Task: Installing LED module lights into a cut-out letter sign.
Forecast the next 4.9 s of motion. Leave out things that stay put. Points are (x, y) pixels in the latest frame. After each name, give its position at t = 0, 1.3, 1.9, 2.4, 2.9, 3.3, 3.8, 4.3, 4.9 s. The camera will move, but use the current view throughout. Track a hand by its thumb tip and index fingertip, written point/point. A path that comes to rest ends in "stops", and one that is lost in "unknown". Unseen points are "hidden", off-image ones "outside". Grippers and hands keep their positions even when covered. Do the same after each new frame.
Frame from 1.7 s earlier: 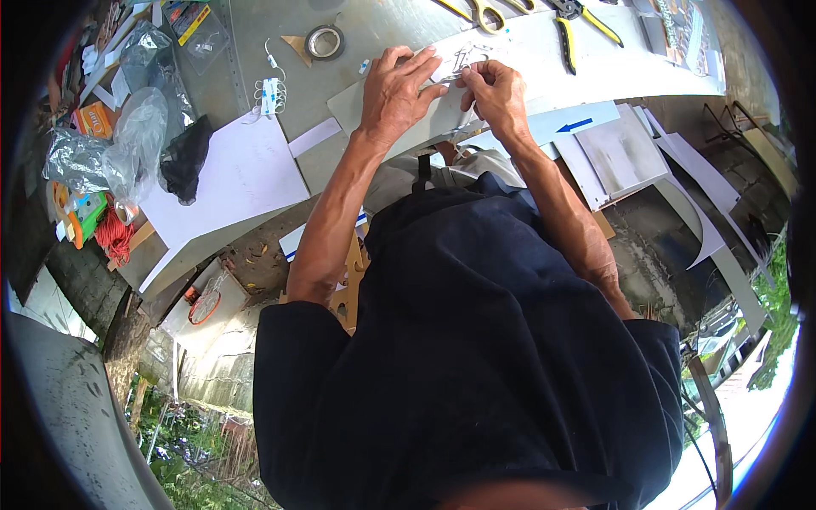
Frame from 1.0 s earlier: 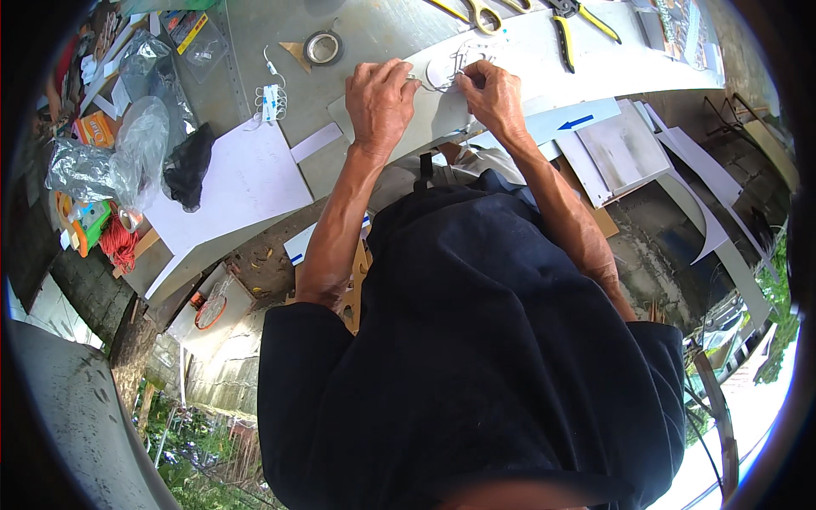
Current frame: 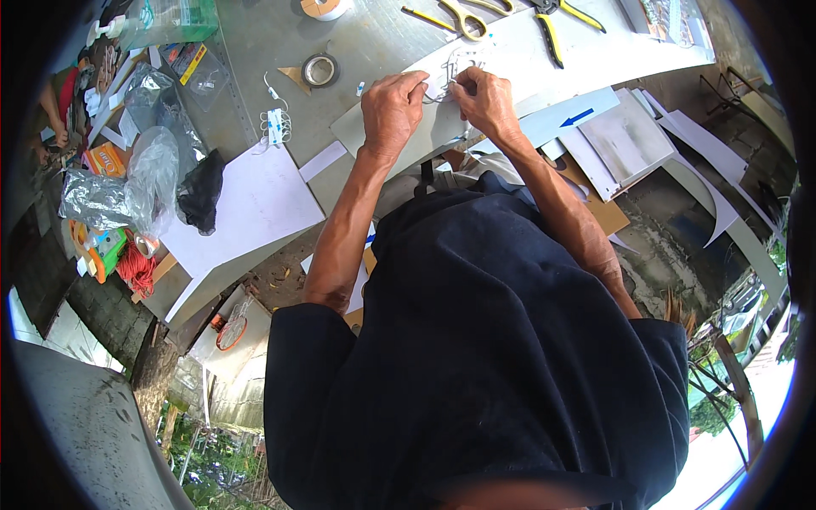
left hand: (429, 85)/(426, 72) (440, 100)/(435, 74) (439, 97)/(435, 75) (427, 81)/(434, 71) (429, 80)/(423, 74) (426, 74)/(424, 68) (426, 74)/(422, 69) (428, 76)/(430, 62) (430, 86)/(426, 72)

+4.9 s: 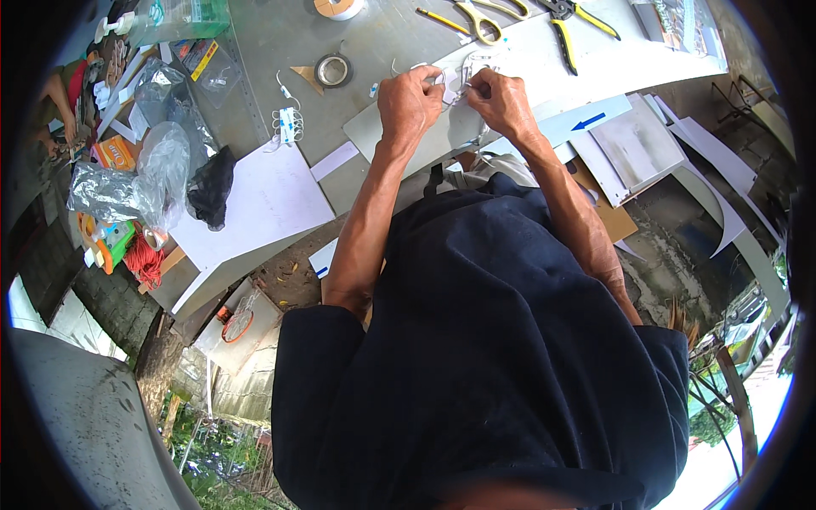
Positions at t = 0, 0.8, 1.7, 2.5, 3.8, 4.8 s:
left hand: (443, 89)/(440, 75) (440, 78)/(441, 65) (452, 105)/(451, 93) (453, 102)/(451, 95) (444, 77)/(442, 69) (440, 86)/(436, 82)

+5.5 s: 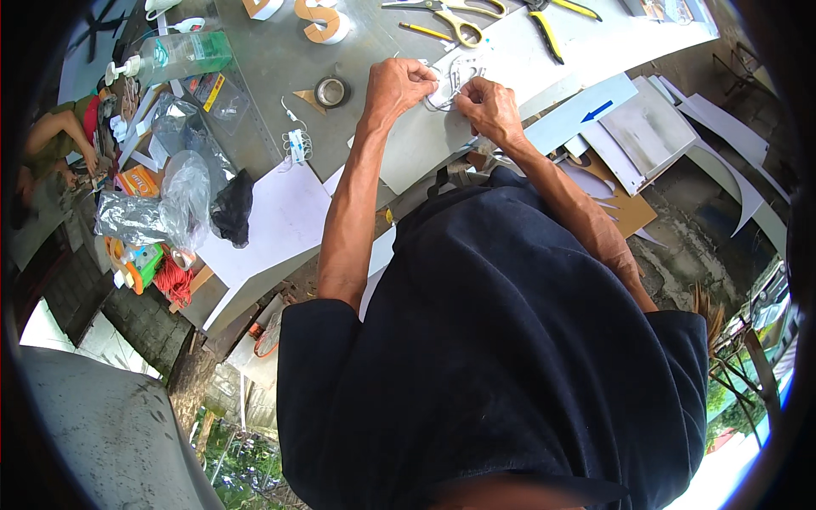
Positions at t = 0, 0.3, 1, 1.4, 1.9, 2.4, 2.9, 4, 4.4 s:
left hand: (435, 85)/(431, 77) (437, 87)/(434, 77) (446, 92)/(441, 79) (450, 104)/(448, 100) (451, 104)/(449, 102) (451, 104)/(449, 104) (439, 102)/(435, 98) (437, 94)/(433, 96) (443, 100)/(434, 93)
right hand: (459, 99)/(463, 103) (460, 98)/(465, 103) (464, 95)/(470, 102) (473, 91)/(475, 98) (481, 105)/(470, 92) (472, 98)/(474, 95) (463, 95)/(472, 95) stops

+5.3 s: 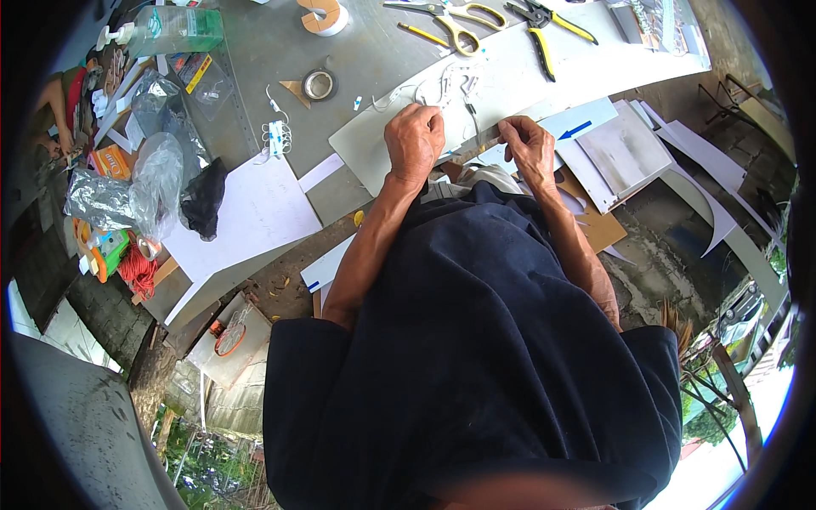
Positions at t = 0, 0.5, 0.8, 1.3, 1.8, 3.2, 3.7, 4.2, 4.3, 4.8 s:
left hand: (438, 113)/(437, 112) (443, 118)/(439, 113) (445, 122)/(444, 119) (433, 115)/(430, 113) (422, 112)/(421, 107) (428, 100)/(426, 96) stops
right hand: (502, 123)/(501, 126) (465, 113)/(463, 115) (449, 110)/(450, 116) (520, 85)/(510, 71) (458, 100)/(451, 87) (452, 95)/(451, 85) (442, 96)/(448, 89) stops

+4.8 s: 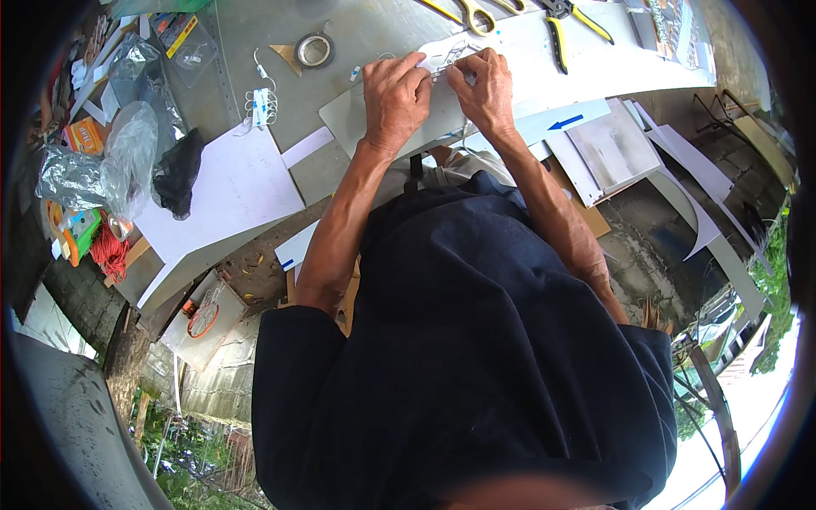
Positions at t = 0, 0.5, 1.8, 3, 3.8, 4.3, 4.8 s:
white LED module string with wires: (445, 62) (447, 61) (448, 60) (438, 65) (424, 71) (421, 76) (429, 77)
white cut-out letter S backing: (446, 54) (448, 52) (450, 51) (453, 55) (471, 54) stops
left hand: (426, 80)/(426, 75) (426, 77)/(425, 74) (427, 77)/(427, 75) (387, 78)/(380, 63) (399, 74)/(393, 68) (418, 85)/(414, 82) (418, 89)/(417, 88)
right hand: (447, 72)/(452, 70) (447, 72)/(452, 71) (450, 70)/(455, 67) (471, 94)/(449, 72) (425, 87)/(430, 76) (426, 97)/(427, 86) (427, 100)/(426, 92)

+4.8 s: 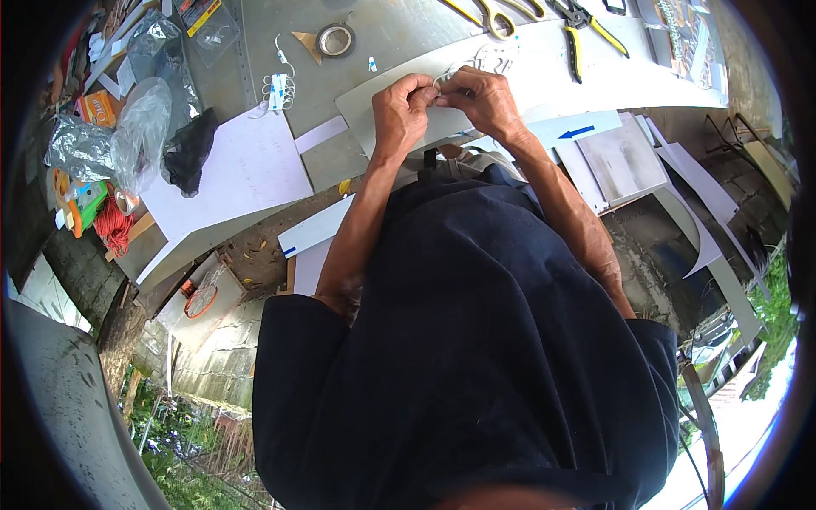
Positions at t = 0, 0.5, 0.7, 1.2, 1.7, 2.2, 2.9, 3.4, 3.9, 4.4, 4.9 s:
white LED module string with wires: (446, 76) (457, 87) (458, 82) (464, 75) (456, 77) (463, 71) (466, 79) (448, 79) stops
white cut-out letter S backing: (485, 62) (469, 68) (467, 70) (497, 58) (470, 52) (476, 50) (474, 55) (441, 57) stops
left hand: (434, 87)/(434, 86) (433, 81)/(433, 81) (436, 74)/(436, 74) (443, 75)/(443, 76) (437, 92)/(437, 91) (436, 78)/(442, 82) (450, 84)/(458, 61) (424, 83)/(430, 64) (443, 94)/(440, 81) stops
right hand: (443, 99)/(443, 91) (490, 36)/(490, 25) (477, 72)/(477, 64) (465, 91)/(465, 78) (459, 101)/(456, 86) (464, 97)/(467, 85) (468, 109)/(464, 99) (461, 96)/(465, 91) (461, 93)/(466, 88) (467, 102)/(467, 82) (466, 91)/(464, 78)

